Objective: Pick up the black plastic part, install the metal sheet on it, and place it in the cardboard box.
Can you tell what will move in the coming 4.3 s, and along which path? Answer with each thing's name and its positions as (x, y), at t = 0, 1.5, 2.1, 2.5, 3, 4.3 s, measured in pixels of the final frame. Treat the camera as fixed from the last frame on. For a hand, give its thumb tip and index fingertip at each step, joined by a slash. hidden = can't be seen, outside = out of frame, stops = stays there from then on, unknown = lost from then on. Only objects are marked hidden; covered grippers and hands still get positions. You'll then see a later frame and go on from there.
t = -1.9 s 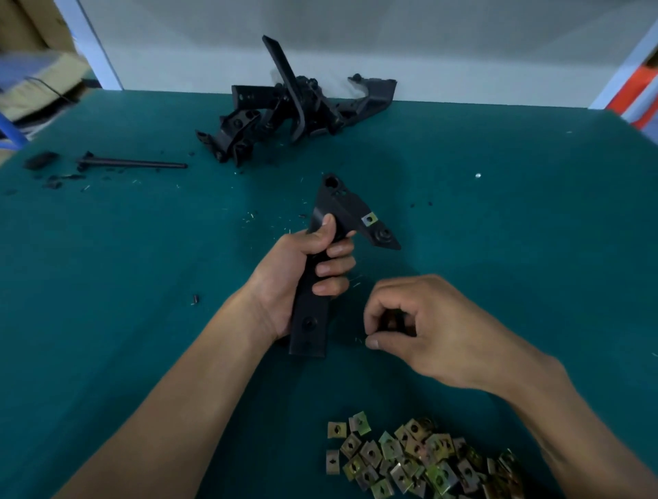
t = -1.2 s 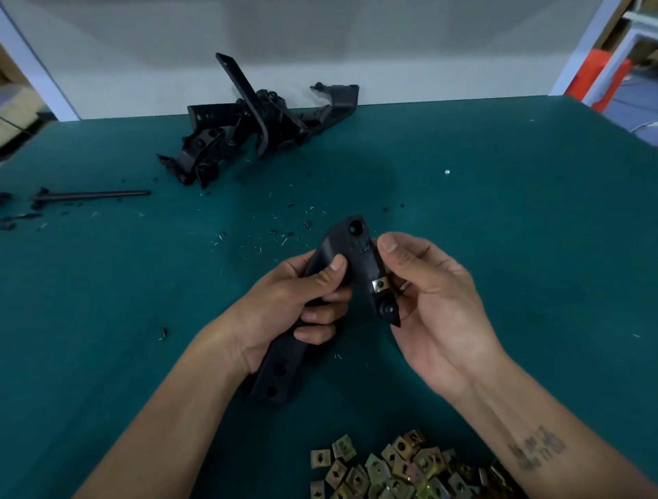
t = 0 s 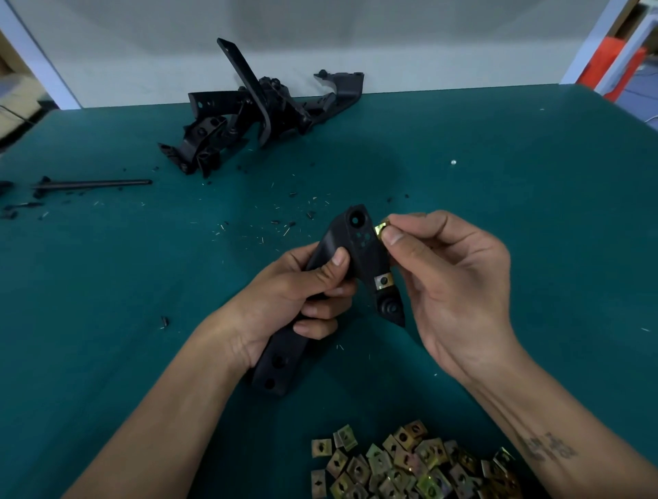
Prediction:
black plastic bracket: (331, 265) (330, 265) (330, 262) (331, 265) (325, 264) (319, 257)
brass metal clip: (381, 228) (370, 239) (375, 234) (380, 238) (369, 237) (348, 218)
left hand: (352, 257)/(339, 275) (355, 261)/(342, 281) (355, 262)/(346, 281) (356, 263)/(348, 285) (349, 253)/(340, 278) (339, 240)/(334, 265)
right hand: (380, 235)/(394, 227) (374, 261)/(382, 240) (359, 254)/(389, 244) (359, 258)/(391, 259) (357, 259)/(382, 254) (366, 254)/(390, 268)

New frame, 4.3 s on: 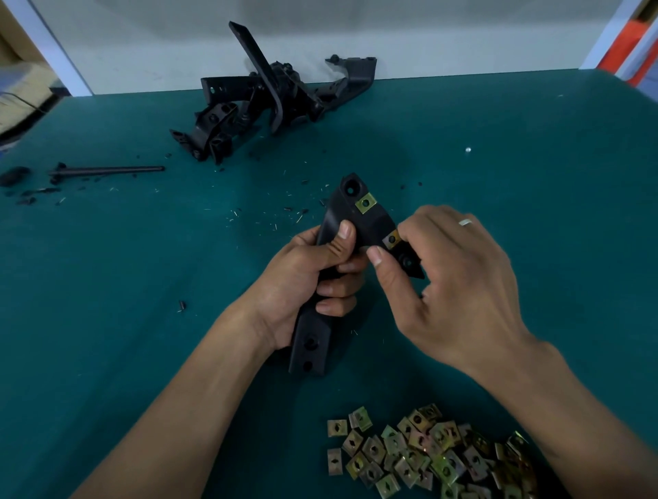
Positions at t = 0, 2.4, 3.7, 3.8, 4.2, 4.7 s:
black plastic bracket: hidden hidden (401, 79) (404, 112) (369, 171) (323, 215)
black plastic bracket: hidden hidden (348, 115) (357, 126) (308, 180) (308, 180)
left hand: (356, 225)/(350, 250) (376, 223)/(395, 234) (324, 217)/(307, 257) (329, 217)/(314, 256) (351, 216)/(356, 207) (327, 218)/(342, 248)
right hand: (383, 239)/(406, 254) (558, 286)/(529, 284) (425, 135)/(431, 136) (420, 173)/(424, 173) (384, 259)/(391, 262) (439, 328)/(440, 359)

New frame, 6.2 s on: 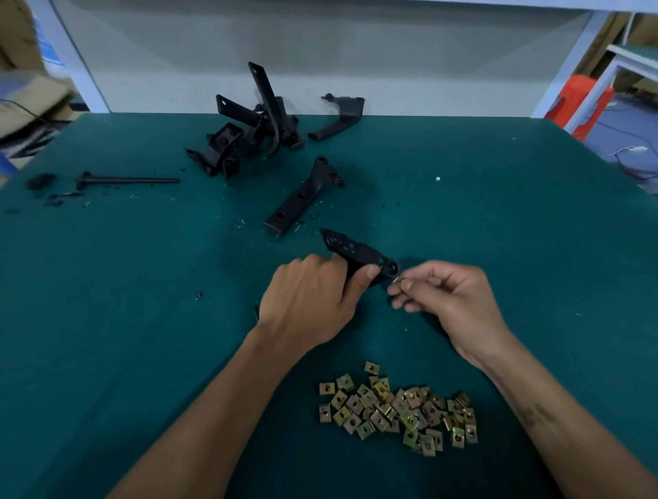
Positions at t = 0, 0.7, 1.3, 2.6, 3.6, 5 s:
black plastic bracket: (352, 255) (345, 247) (341, 245) (333, 247) (330, 244) (335, 251)
brass metal clip: (397, 280) (372, 241) (370, 237) (364, 249) (359, 244) (358, 255)
left hand: (372, 263)/(331, 288) (361, 252)/(320, 279) (357, 252)/(323, 267) (351, 248)/(320, 270) (323, 254)/(314, 268) (340, 249)/(315, 274)
right hand: (405, 287)/(398, 284) (377, 239)/(375, 231) (372, 240)/(380, 232) (375, 237)/(374, 251) (368, 241)/(382, 263) (369, 248)/(364, 255)

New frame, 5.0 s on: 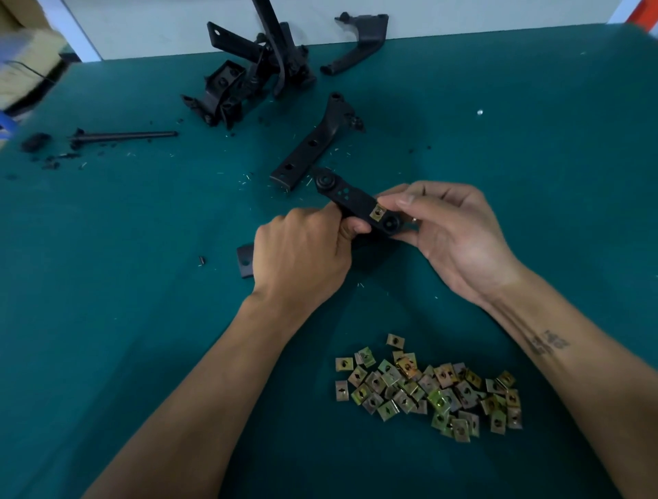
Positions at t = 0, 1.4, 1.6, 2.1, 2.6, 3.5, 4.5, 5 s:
black plastic bracket: (352, 208) (329, 191) (332, 191) (357, 202) (382, 221) (381, 226) (373, 225) (373, 225)
brass metal clip: (378, 212) (354, 185) (357, 187) (384, 205) (409, 230) (410, 241) (407, 235) (406, 234)
brass metal clip: (395, 341) (394, 331) (389, 321) (404, 196) (402, 188) hidden (376, 206) (375, 203)
left hand: (357, 205)/(328, 235) (343, 192)/(315, 227) (345, 194)/(317, 226) (371, 207)/(334, 232) (396, 227)/(361, 242) (401, 229)/(368, 233) (392, 224)/(348, 244) (392, 223)/(351, 238)
right hand: (393, 202)/(386, 211) (392, 347)/(385, 333) (383, 333)/(383, 321) (402, 207)/(412, 195) (398, 197)/(404, 188) (390, 201)/(400, 195) (422, 202)/(381, 202) (410, 204)/(383, 203)

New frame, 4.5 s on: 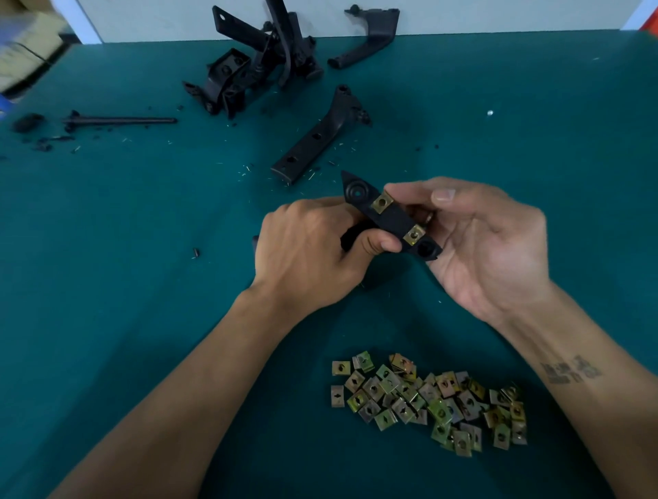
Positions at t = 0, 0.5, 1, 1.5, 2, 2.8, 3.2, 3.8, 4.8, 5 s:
black plastic bracket: (378, 222) (378, 222) (378, 234) (363, 196) (365, 197) (372, 205) hidden hidden hidden hidden
brass metal clip: (414, 235) (413, 233) (413, 250) (393, 201) (396, 202) hidden hidden hidden hidden hidden
brass metal clip: (381, 203) (380, 199) (376, 221) (353, 178) (358, 180) (363, 188) hidden hidden hidden hidden
left hand: (399, 221)/(350, 241) (399, 220)/(354, 235) (398, 230)/(347, 244) (378, 198)/(338, 226) (378, 196)/(336, 231) (360, 206)/(339, 228) unknown
right hand: (431, 200)/(388, 198) (418, 201)/(390, 199) (392, 224)/(391, 224) (410, 195)/(400, 200) (384, 214)/(404, 197) (389, 213)/(384, 160) unknown

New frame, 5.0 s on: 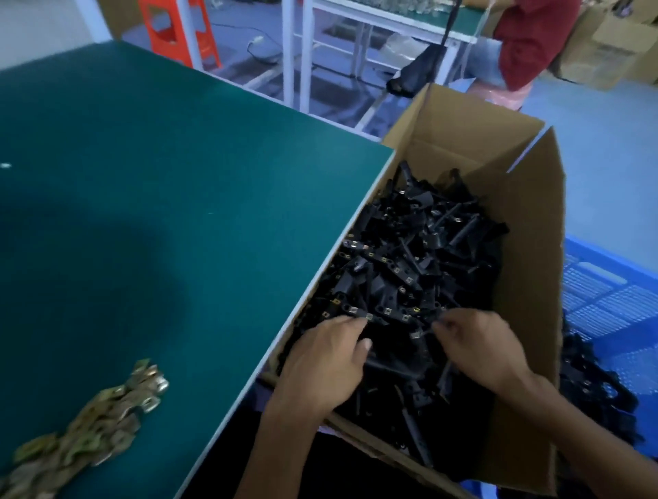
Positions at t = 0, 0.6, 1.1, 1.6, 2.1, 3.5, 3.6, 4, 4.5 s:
left hand: (369, 332)/(368, 309) outside outside outside outside outside outside outside outside
right hand: (438, 321)/(447, 338) outside outside outside (126, 354)/(113, 356) outside outside outside outside

